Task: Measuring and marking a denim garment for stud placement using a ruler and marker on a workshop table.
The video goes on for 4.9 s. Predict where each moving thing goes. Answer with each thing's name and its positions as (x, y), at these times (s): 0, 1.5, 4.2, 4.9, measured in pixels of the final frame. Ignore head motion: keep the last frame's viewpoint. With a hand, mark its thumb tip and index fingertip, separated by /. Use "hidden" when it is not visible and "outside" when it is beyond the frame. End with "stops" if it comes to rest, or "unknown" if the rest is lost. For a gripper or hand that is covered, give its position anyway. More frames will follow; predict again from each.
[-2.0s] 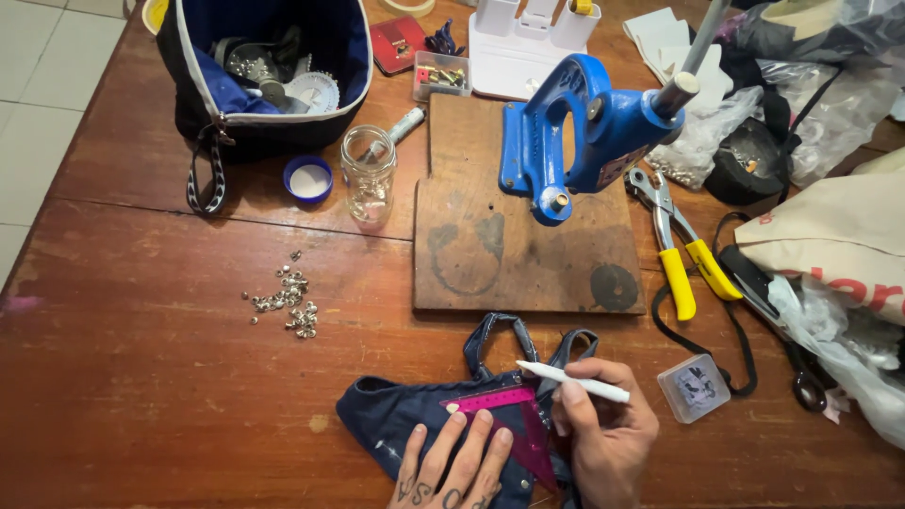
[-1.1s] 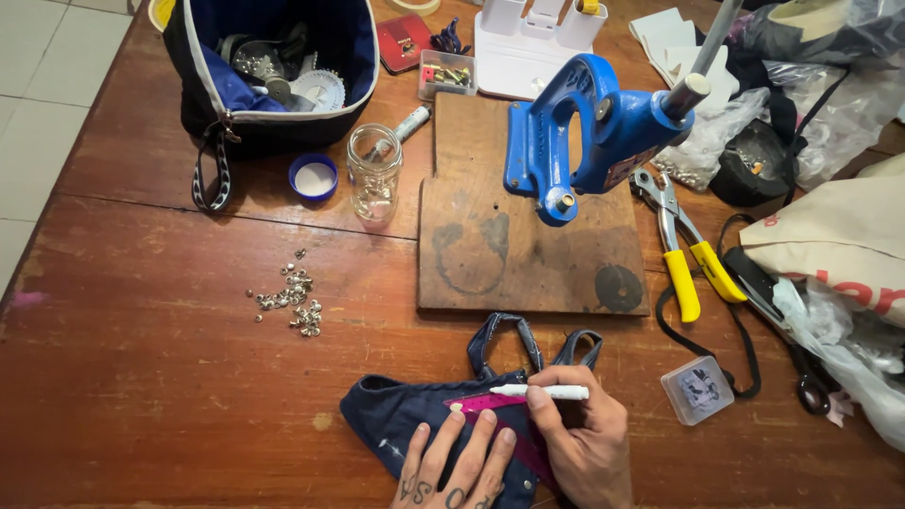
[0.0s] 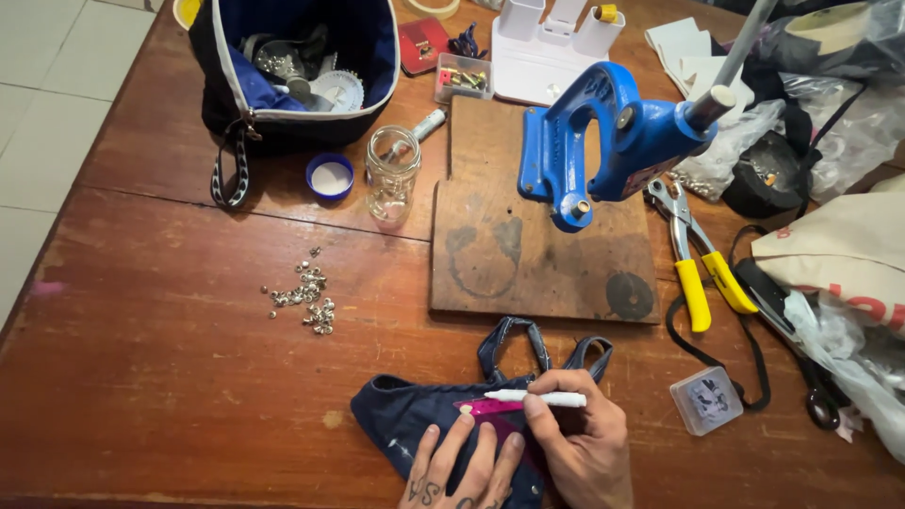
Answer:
pink triangular ruler: (509, 420) (537, 460) (659, 454) (659, 454)
white marker pen: (536, 397) (611, 473) hidden (794, 410)
left hand: (503, 461)/(513, 434) (507, 496)/(519, 464) outside/(560, 455) (423, 441)/(421, 433)
right hand: (531, 402)/(536, 391) outside/(583, 474) unknown

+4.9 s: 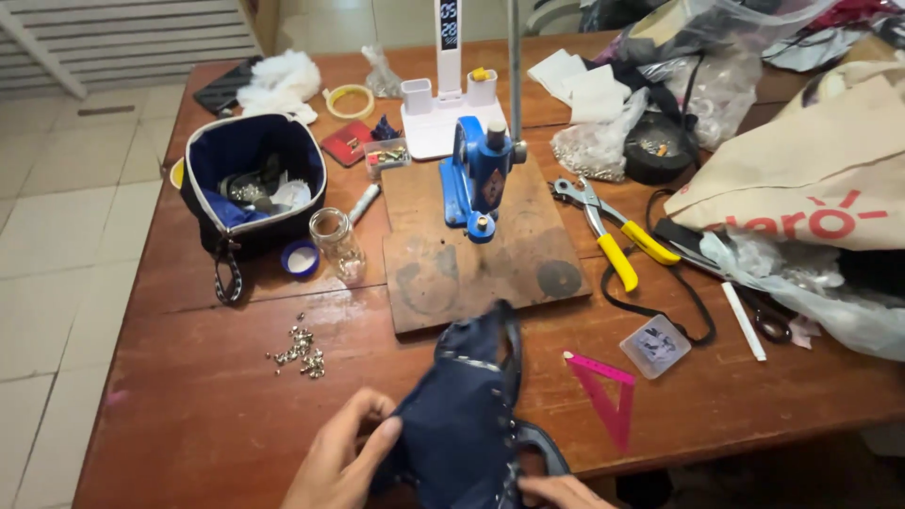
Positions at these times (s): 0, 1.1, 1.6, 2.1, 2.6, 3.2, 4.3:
dark blue studded denim garment: (460, 413) (453, 379) (432, 379) (431, 374) (429, 373) (427, 373) (436, 375)
left hand: (397, 421)/(396, 417) (438, 427)/(400, 357) (428, 456)/(376, 356) (422, 449)/(341, 348) (421, 450)/(321, 344) (419, 449)/(320, 343) (426, 459)/(347, 350)
right hand: outside/(529, 489) outside/(453, 488) (483, 433)/(490, 347) (478, 444)/(500, 342) (478, 451)/(498, 339) (475, 449)/(499, 337) (483, 446)/(507, 341)

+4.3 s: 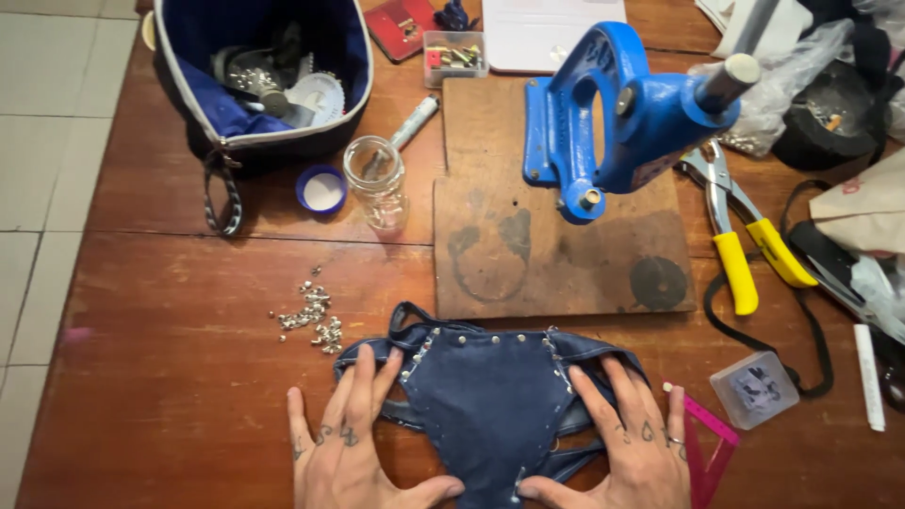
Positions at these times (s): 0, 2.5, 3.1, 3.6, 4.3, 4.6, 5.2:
pink triangular ruler: (707, 441) (397, 441) (449, 438) (507, 436) (526, 417) (552, 409) (539, 387)
left hand: (453, 490)/(373, 350) (358, 447)/(367, 444) unknown
right hand: (525, 489)/(578, 371) (551, 491)/(553, 457) (549, 458)/(548, 418) (563, 454)/(550, 418) (561, 461)/(553, 421) (536, 479)/(554, 428) (535, 476)/(551, 423)

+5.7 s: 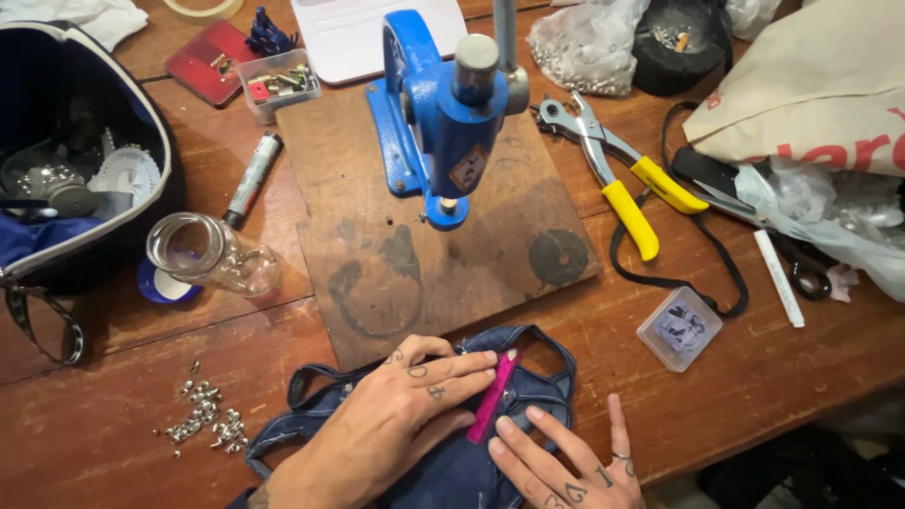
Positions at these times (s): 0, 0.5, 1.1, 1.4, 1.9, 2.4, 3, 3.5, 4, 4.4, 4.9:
pink triangular ruler: (485, 399) (481, 400) (482, 405) (482, 407) (480, 407) (479, 409) (483, 412) (477, 417) stops
left hand: (465, 426)/(493, 375) (460, 430)/(487, 379) (461, 436)/(484, 385) (462, 438)/(483, 387) (460, 438)/(483, 389) (459, 439)/(482, 389) (466, 443)/(488, 393) (460, 450)/(475, 396) (462, 447)/(465, 395) stops
right hand: (518, 478)/(498, 441) (497, 497)/(508, 437) (494, 508)/(506, 434) (497, 507)/(506, 435) (494, 506)/(507, 434) (493, 506)/(506, 433) (499, 501)/(508, 432) (491, 499)/(504, 432) (491, 504)/(501, 435) stops

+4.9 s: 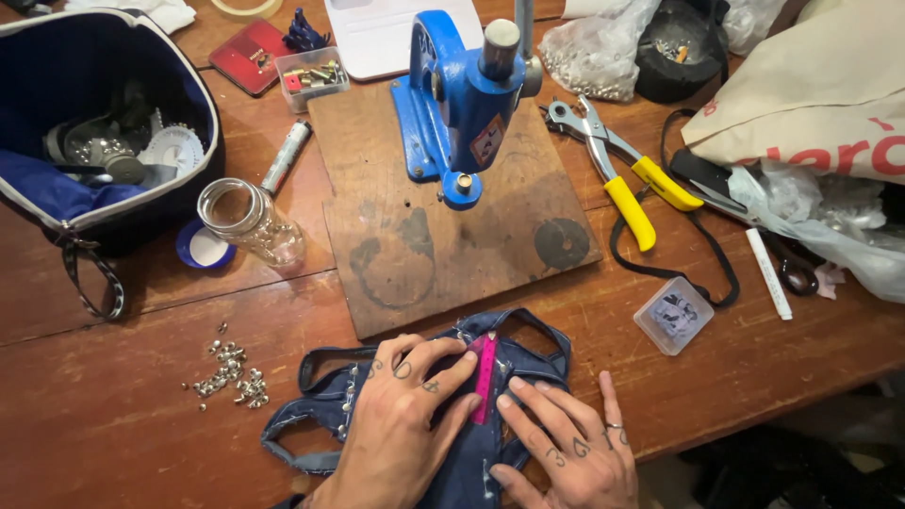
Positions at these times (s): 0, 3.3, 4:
pink triangular ruler: (479, 378) (306, 452) (309, 442)
left hand: (471, 405)/(473, 360) (299, 450)/(272, 456) (303, 440)/(275, 452)
right hand: (494, 467)/(507, 401) (415, 492)/(385, 471) (400, 481)/(374, 460)

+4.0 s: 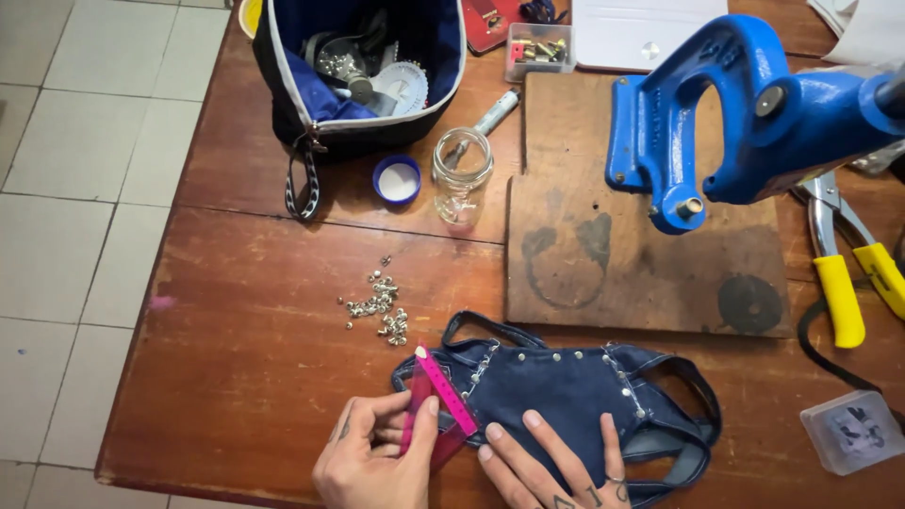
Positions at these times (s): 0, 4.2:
right hand: (504, 477)/(489, 446) (608, 490)/(644, 416)

